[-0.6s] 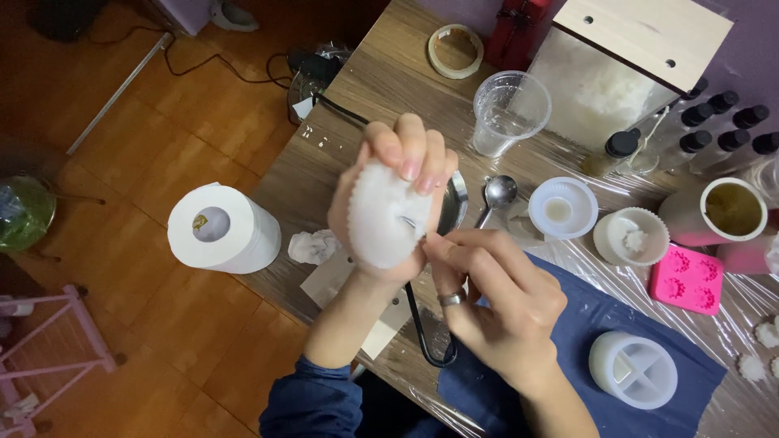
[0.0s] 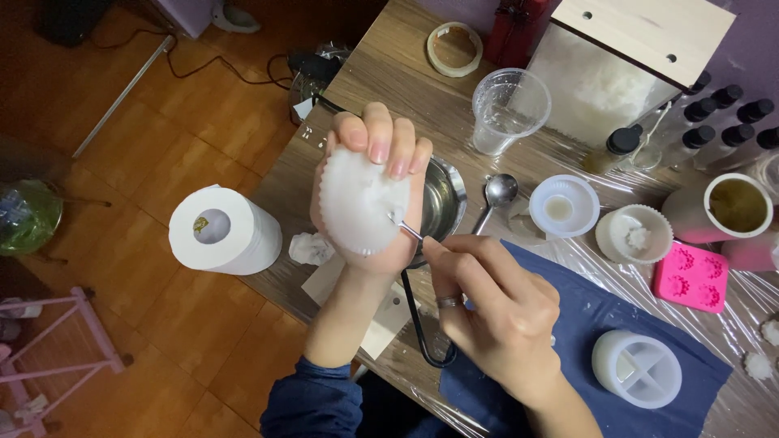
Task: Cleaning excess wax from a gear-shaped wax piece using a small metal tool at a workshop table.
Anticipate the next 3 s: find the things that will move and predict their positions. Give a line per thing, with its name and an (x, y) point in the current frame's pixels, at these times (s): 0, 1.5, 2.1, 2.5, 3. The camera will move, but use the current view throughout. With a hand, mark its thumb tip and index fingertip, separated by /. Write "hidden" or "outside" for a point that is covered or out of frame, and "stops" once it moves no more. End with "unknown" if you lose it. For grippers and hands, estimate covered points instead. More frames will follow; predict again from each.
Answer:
white gear-shaped wax piece: (363, 201) (383, 204) (387, 192) (388, 186) (392, 183)
small thin metal tool: (428, 243) (434, 233) (439, 224) (444, 222) (454, 218)
left hand: (331, 155)/(358, 157) (357, 140)/(375, 158) (374, 134)/(387, 144) (376, 132)/(392, 141) (404, 122)/(391, 135)
right hand: (446, 251)/(438, 268) (432, 238)/(433, 235) (440, 230)/(441, 227) (446, 225)/(444, 226) (465, 221)/(448, 220)

